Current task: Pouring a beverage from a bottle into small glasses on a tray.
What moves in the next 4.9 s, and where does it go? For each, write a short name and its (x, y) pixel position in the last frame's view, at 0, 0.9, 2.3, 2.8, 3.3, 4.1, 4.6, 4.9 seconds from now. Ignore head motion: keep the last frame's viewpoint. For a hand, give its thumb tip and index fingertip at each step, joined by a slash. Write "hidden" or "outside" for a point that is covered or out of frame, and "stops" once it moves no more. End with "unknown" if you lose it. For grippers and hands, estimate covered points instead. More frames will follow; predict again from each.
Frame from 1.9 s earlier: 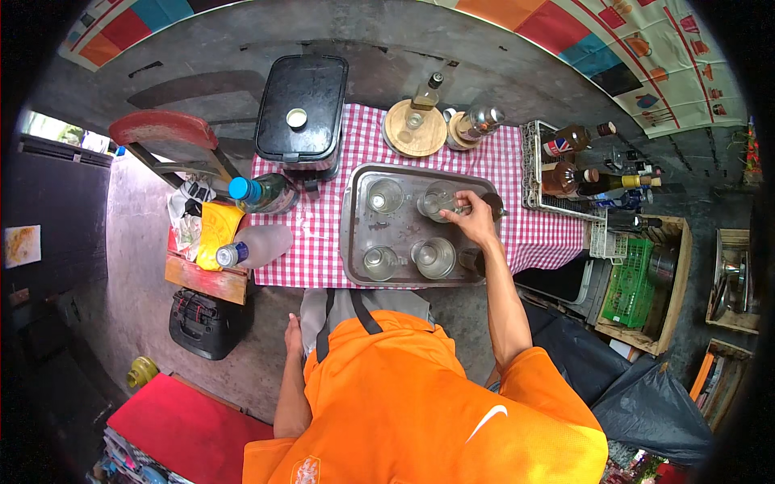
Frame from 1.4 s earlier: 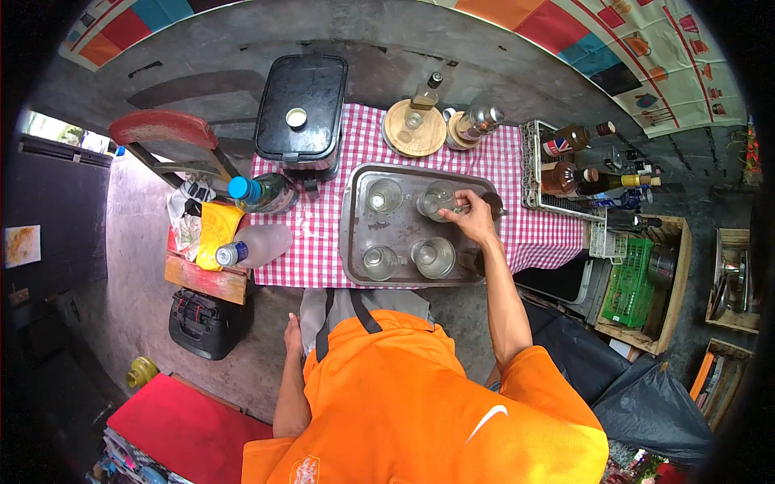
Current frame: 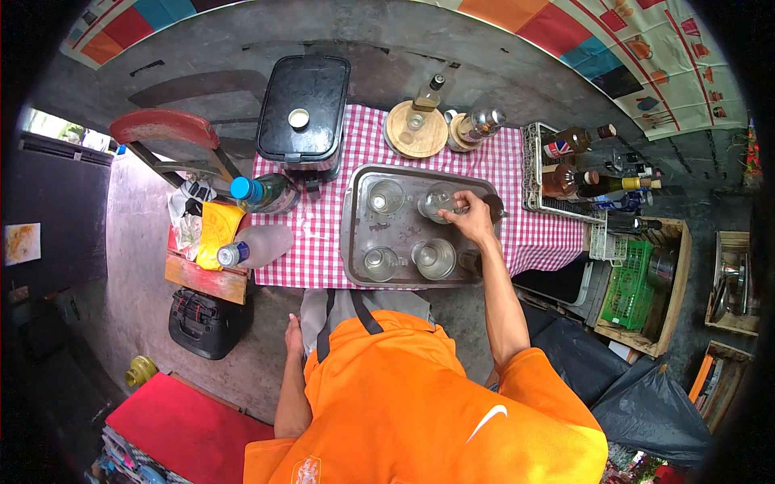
clear shot glass: (454, 204) (450, 205) (323, 255) stops
frosted bottle with blue neck: (259, 244) (259, 244) (259, 244) (259, 244) (259, 244) (289, 238) (285, 268) (316, 318)
left hand: (291, 312)/(301, 318) (291, 313)/(301, 319) (212, 261)/(221, 270) (204, 340)/(268, 332) (223, 317)/(227, 280) (213, 294)/(214, 282) (219, 307)/(220, 303) (216, 305)/(220, 311)
right hand: (441, 215)/(458, 198) (441, 215)/(453, 194) (306, 267)/(341, 258) (258, 344)/(293, 300) (270, 332)/(242, 294) (260, 245)/(320, 228) (262, 269)/(296, 253) (294, 319)/(332, 298)

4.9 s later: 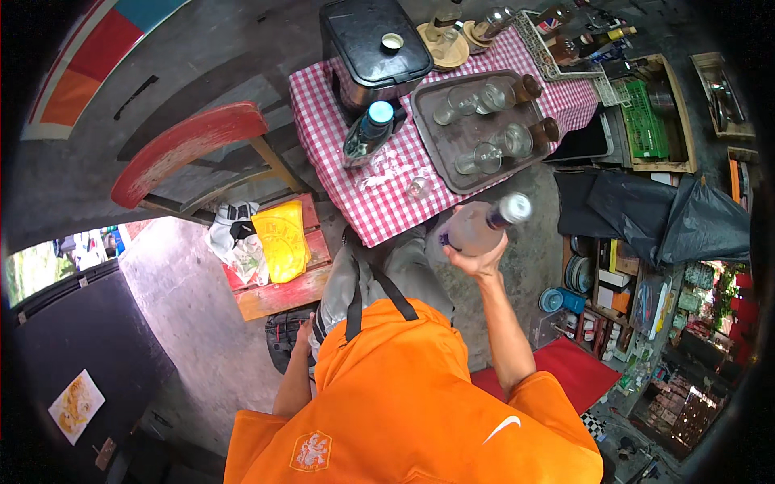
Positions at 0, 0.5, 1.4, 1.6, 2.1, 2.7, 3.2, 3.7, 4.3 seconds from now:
frosted bottle with blue neck: (476, 227) (469, 234) (463, 243) stops
left hand: (311, 313)/(315, 319) (305, 276)/(311, 281) (306, 282)/(313, 288) stops
right hand: (446, 247)/(471, 206) (461, 248)/(470, 217) (458, 259)/(466, 233) (457, 259)/(465, 233) unknown

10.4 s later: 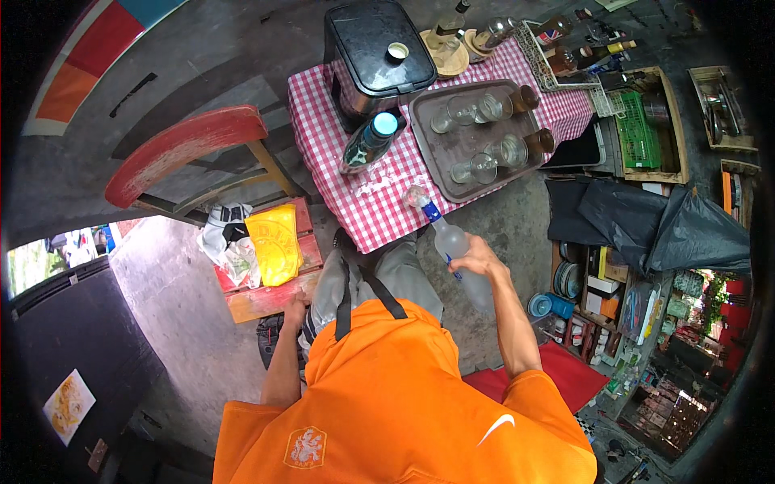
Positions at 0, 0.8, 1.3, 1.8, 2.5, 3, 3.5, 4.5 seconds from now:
clear shot glass: (415, 195) (415, 195) (415, 195) (415, 195) (409, 196) (462, 185) (512, 123) (508, 113)
frosted bottle with blue neck: (459, 252) (434, 223) (393, 189) stops
left hand: (300, 287)/(304, 293) (299, 289)/(302, 293) (292, 296)/(300, 301) (289, 284)/(297, 291) (297, 298)/(307, 300) (358, 307)/(371, 303) (390, 315)/(404, 307) (385, 282)/(383, 289)
right hand: (455, 267)/(457, 244) (417, 245)/(429, 206) (371, 205)/(397, 172) (366, 212)/(397, 170) (405, 209)/(412, 185) (462, 199)/(458, 168) (508, 132)/(512, 112) (503, 122)/(505, 103)

